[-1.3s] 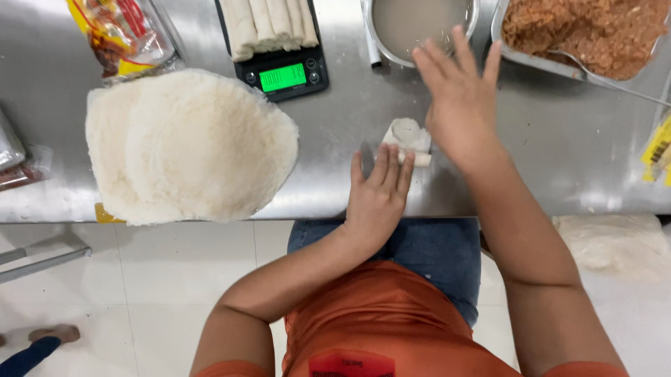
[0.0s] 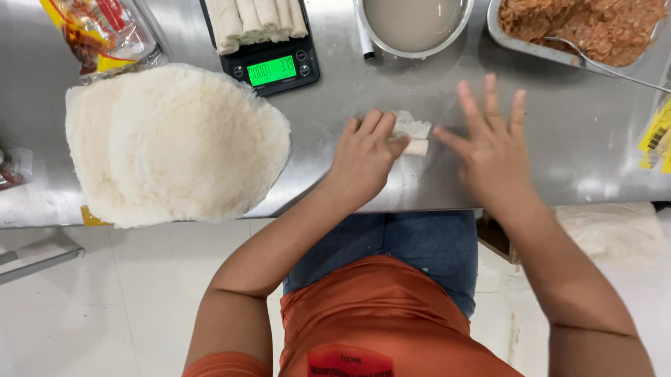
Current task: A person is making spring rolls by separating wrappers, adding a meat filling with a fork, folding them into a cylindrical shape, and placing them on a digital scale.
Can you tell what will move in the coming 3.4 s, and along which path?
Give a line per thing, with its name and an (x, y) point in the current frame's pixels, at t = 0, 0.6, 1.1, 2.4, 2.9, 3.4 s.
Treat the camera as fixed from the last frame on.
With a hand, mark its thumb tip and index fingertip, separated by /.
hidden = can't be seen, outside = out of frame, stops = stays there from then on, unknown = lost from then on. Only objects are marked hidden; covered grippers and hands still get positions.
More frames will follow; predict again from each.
white spring roll: (404, 145) (404, 132) (410, 114) hidden hidden hidden
left hand: (394, 149)/(401, 143) (393, 131)/(398, 128) (392, 113)/(398, 113) unknown
right hand: (465, 151)/(426, 130) (415, 138)/(410, 127) (426, 120)/(420, 109) (423, 152)/(416, 139) stops

